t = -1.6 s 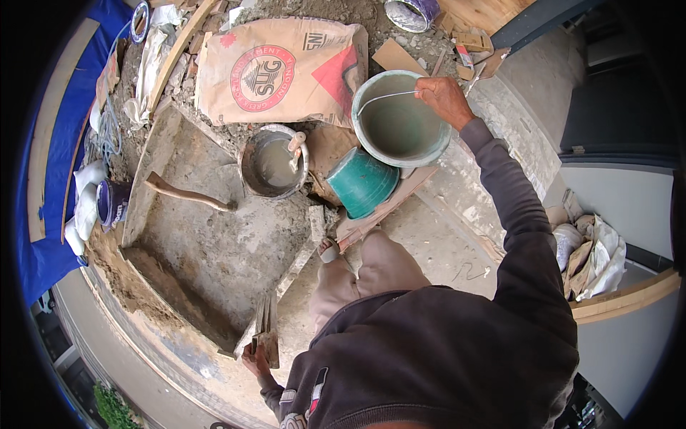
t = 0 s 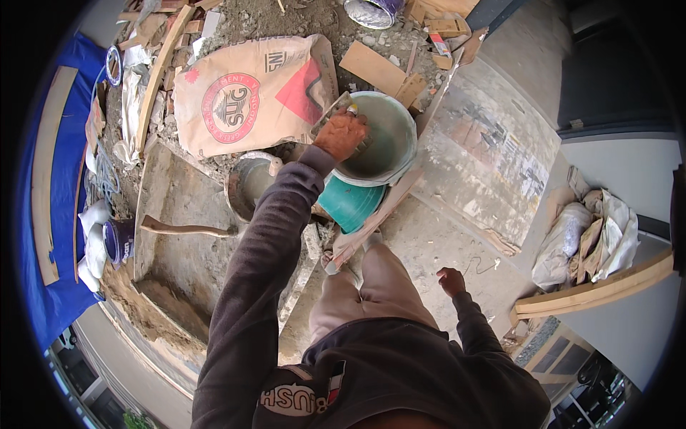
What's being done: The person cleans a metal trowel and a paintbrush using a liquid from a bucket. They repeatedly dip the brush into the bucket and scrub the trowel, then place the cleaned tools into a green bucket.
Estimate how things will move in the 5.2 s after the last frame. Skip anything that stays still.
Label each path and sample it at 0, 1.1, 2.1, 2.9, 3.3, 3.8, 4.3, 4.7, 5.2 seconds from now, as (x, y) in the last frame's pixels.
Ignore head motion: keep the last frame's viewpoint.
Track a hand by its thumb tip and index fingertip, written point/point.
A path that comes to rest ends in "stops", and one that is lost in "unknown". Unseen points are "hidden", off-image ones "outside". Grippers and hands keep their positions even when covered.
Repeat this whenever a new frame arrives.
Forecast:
pale green cement-stained bucket with wire handle: (372, 139) (385, 141) (466, 170) (455, 175) stops
teal green plastic bucket: (350, 201) (350, 201) (350, 201) (350, 201) (349, 194) (316, 194) (295, 237) (276, 275) (215, 287)
cement-covered rectangular trowel: (336, 116) (370, 123) (465, 157) (455, 165) stops
left hand: (358, 133)/(362, 132) (288, 331)/(287, 328) (290, 337)/(289, 333) (303, 322)/(303, 318) (307, 339)/(307, 335) (308, 335)/(308, 331) (274, 301)/(286, 288) (265, 310)/(264, 304) (233, 322)/(226, 316)
right hand: (440, 278)/(437, 271) (397, 96)/(406, 100) (489, 166)/(489, 162) (381, 202)/(378, 201) (370, 203)/(370, 202) (350, 191)/(351, 188) (340, 186)/(339, 188) (312, 238)/(317, 240) (240, 331)/(227, 271)

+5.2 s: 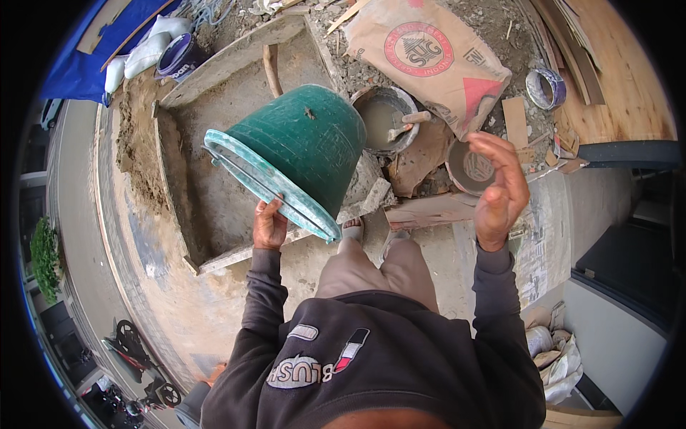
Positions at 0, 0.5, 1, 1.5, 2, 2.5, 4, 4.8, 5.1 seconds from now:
teal green plastic bucket: (292, 156) (283, 168) (286, 189) (264, 179) (285, 171) (301, 160) (253, 263) (269, 210) (277, 217)
left hand: (278, 200)/(275, 190) (261, 209)/(258, 196) (263, 217)/(262, 204) (246, 219)/(243, 208) (271, 213)/(267, 201) (276, 204)/(274, 195) (252, 291)/(247, 285) (257, 255)/(253, 238) (270, 270)/(268, 252)
right hand: (496, 188)/(483, 143) (400, 141)/(383, 97) (349, 166)/(320, 158) (446, 209)/(442, 208) (461, 258)/(462, 260) (450, 294)/(449, 295) (429, 303)/(431, 294) (487, 274)/(498, 264) (501, 257)/(513, 244)

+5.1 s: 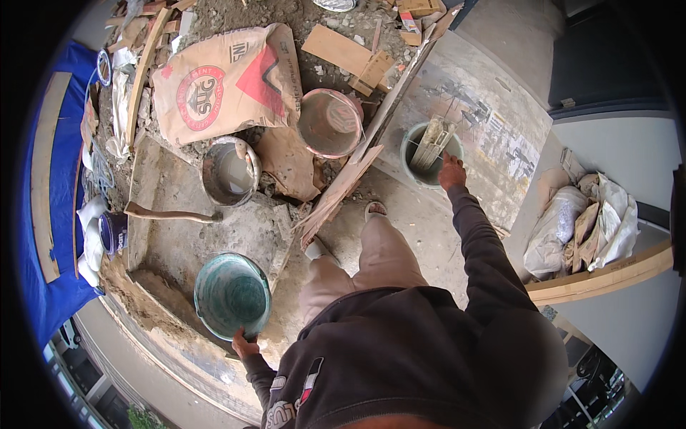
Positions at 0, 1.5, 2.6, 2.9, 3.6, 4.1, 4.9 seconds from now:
pale green cement-stained bucket with wire handle: (431, 154) (295, 182) (242, 237) (281, 209) (260, 223) (234, 281) (274, 315)
teal green plastic bucket: (232, 296) (265, 200) (262, 228) (265, 226) (255, 234) (237, 286) (286, 320)
cement-covered rectangular trowel: (431, 145) (273, 146) (226, 212) (263, 184) (242, 195) (223, 278) (265, 316)
left hand: (254, 335)/(241, 326) (245, 223)/(252, 220) (248, 260)/(251, 248) (248, 264)/(252, 249) (237, 272)/(230, 258) (243, 317)/(239, 313) (282, 336)/(285, 337)
right hand: (442, 173)/(444, 150) (377, 84)/(379, 107) (256, 205)/(249, 193) (329, 152)/(325, 150) (302, 200)/(294, 181) (404, 197)/(398, 193) (459, 233)/(457, 232)

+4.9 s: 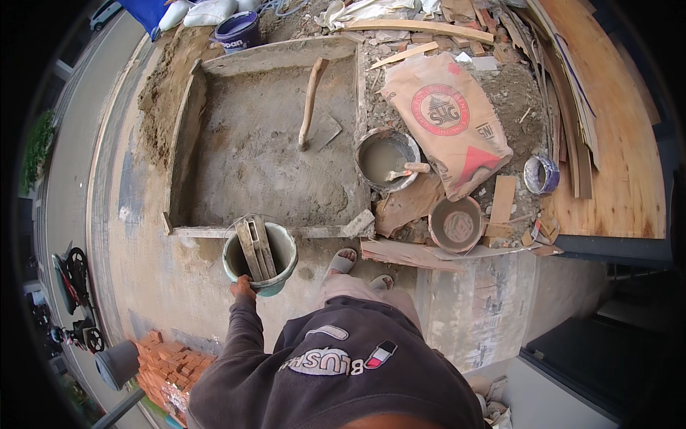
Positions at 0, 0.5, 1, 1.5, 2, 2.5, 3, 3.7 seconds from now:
pale green cement-stained bucket with wire handle: (259, 255) (264, 258) (256, 288) (257, 274) (261, 269) (256, 257) (266, 224) (372, 205)
teal green plastic bucket: (264, 270) (267, 271) (260, 302) (262, 286) (265, 282) (258, 272) (264, 241) (368, 210)
cement-covered rectangular trowel: (255, 248) (260, 251) (251, 281) (252, 268) (257, 263) (253, 250) (268, 217) (381, 193)
left hand: (246, 275)/(243, 277) (247, 283)/(244, 283) (244, 306)/(245, 309) (246, 296)/(242, 296) (248, 291)/(243, 291) (241, 275)/(238, 274) (247, 255)/(244, 242) (322, 241)/(335, 228)
right hand: (423, 353)/(423, 351) (424, 346)/(424, 343) (428, 338)/(426, 334) (436, 327)/(435, 324) (430, 329)/(430, 331) (405, 341)/(408, 335) (377, 363)/(379, 357) (395, 372)/(396, 365)

